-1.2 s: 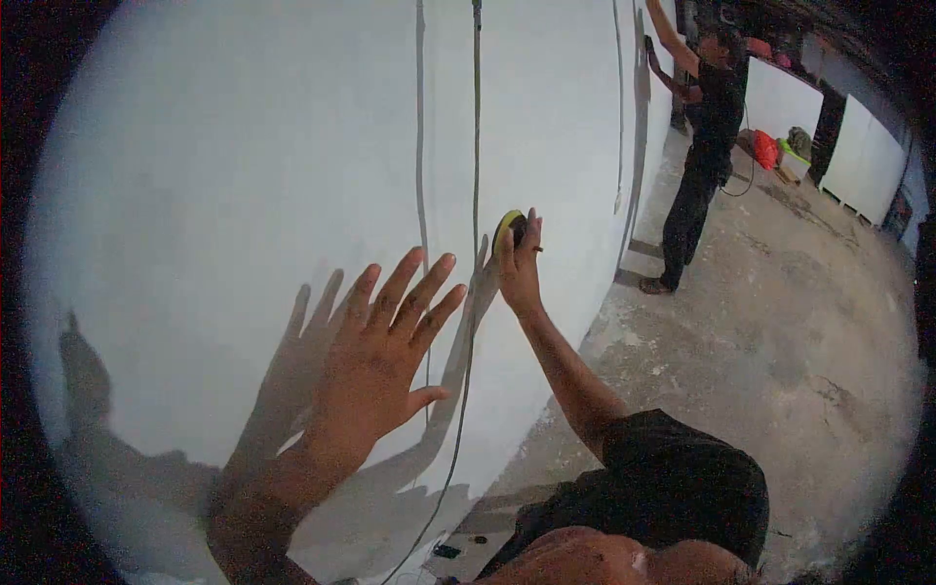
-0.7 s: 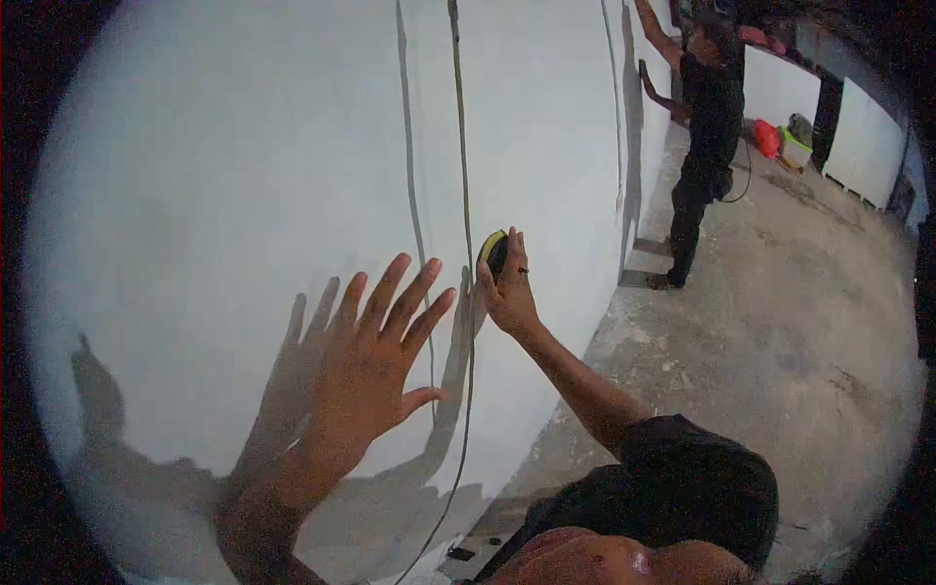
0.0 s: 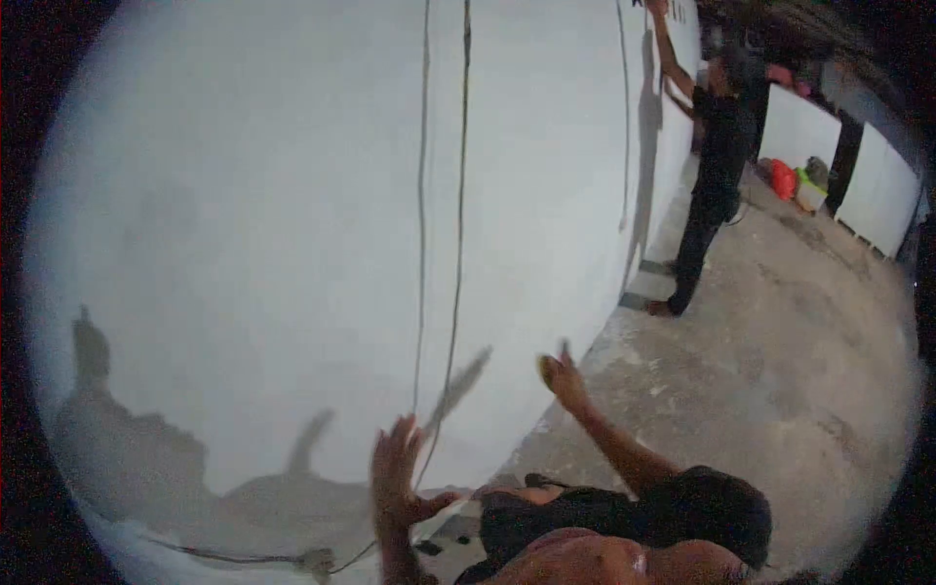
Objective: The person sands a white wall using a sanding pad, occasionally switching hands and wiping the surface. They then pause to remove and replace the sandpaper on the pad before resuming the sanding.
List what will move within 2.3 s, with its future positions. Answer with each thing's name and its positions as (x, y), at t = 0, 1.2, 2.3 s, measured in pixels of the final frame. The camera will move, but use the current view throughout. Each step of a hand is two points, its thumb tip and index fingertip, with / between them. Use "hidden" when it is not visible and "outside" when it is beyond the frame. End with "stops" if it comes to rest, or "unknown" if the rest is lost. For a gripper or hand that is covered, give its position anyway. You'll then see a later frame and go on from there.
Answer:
round black and yellow sanding pad: (547, 370) (426, 476) (407, 501)
left hand: (463, 492)/(421, 429) (457, 496)/(424, 451) (424, 528)/(399, 473)
right hand: (543, 367)/(552, 346) (419, 480)/(416, 437) (413, 495)/(434, 495)

